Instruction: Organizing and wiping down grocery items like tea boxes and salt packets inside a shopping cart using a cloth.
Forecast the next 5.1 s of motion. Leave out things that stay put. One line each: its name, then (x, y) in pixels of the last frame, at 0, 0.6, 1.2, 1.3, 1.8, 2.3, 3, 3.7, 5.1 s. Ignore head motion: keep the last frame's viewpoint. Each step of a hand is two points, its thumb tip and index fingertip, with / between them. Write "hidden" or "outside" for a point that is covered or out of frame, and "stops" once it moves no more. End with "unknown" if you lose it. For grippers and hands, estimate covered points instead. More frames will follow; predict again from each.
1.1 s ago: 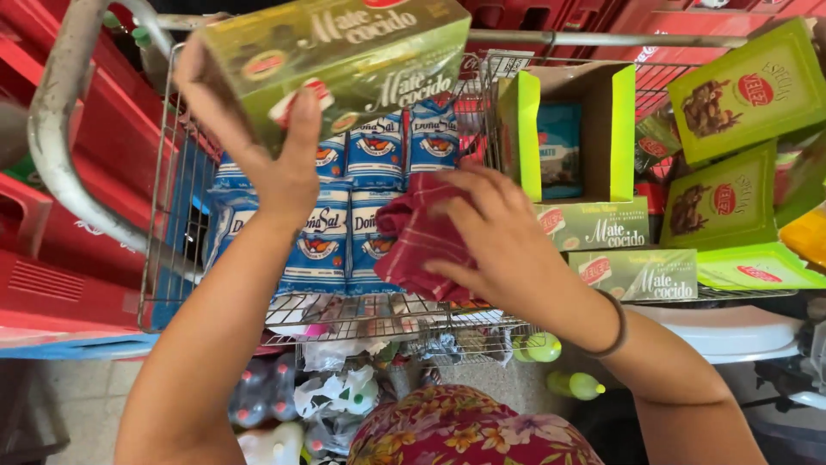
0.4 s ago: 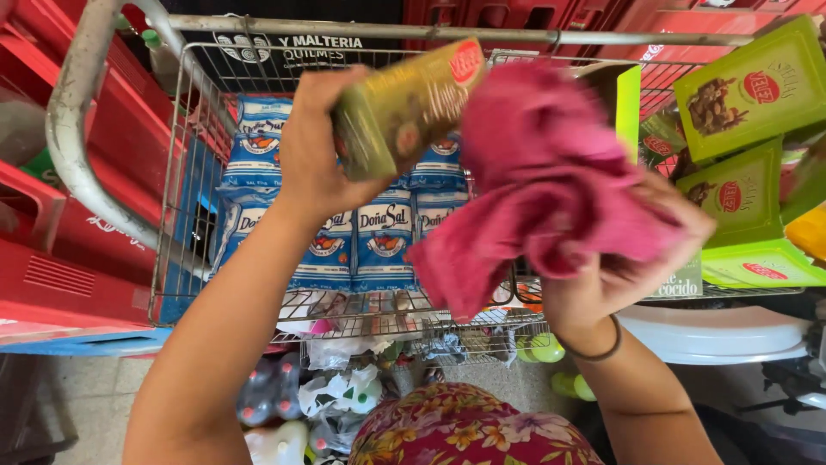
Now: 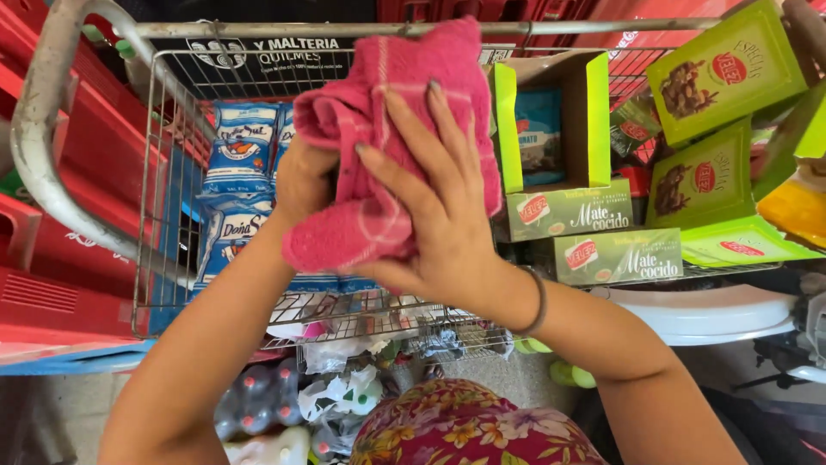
green Mate cocido tea box: (371, 133) (364, 171) (234, 62) (243, 53) (286, 70) (327, 86) (415, 53) (325, 45) (381, 113)
pink cloth: (394, 149) (437, 139) (476, 123) (487, 115) (381, 102) (461, 119) (447, 133) (382, 149) (448, 112)
left hand: (381, 174)/(369, 138) (381, 217)/(330, 137) (225, 108)/(115, 96) (221, 86)/(123, 71) (303, 99)/(266, 60) (237, 92)/(249, 71) (359, 119)/(416, 119) (302, 79)/(375, 99) (372, 125)/(391, 89)
right hand: (344, 273)/(372, 157) (432, 170)/(466, 72) (490, 117)/(522, 81) (503, 119)/(545, 86) (346, 163)/(348, 119) (493, 106)/(523, 73) (450, 122)/(510, 54) (390, 196)/(378, 162) (409, 168)/(435, 127)

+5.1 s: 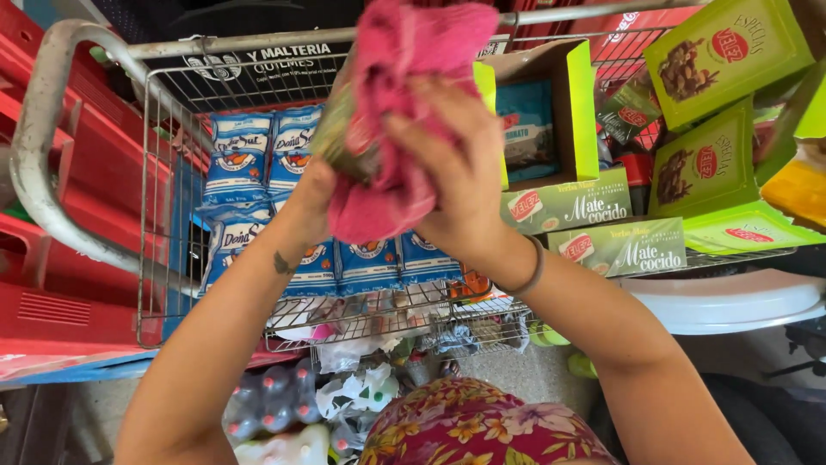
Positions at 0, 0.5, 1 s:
green Mate cocido tea box: (351, 114) (371, 69) (337, 94)
pink cloth: (407, 110) (364, 148) (432, 107)
left hand: (338, 127)/(363, 88) (298, 135)/(334, 87) (315, 150)/(320, 81)
right hand: (374, 168)/(392, 126) (371, 225)/(337, 168) (419, 124)/(437, 78)

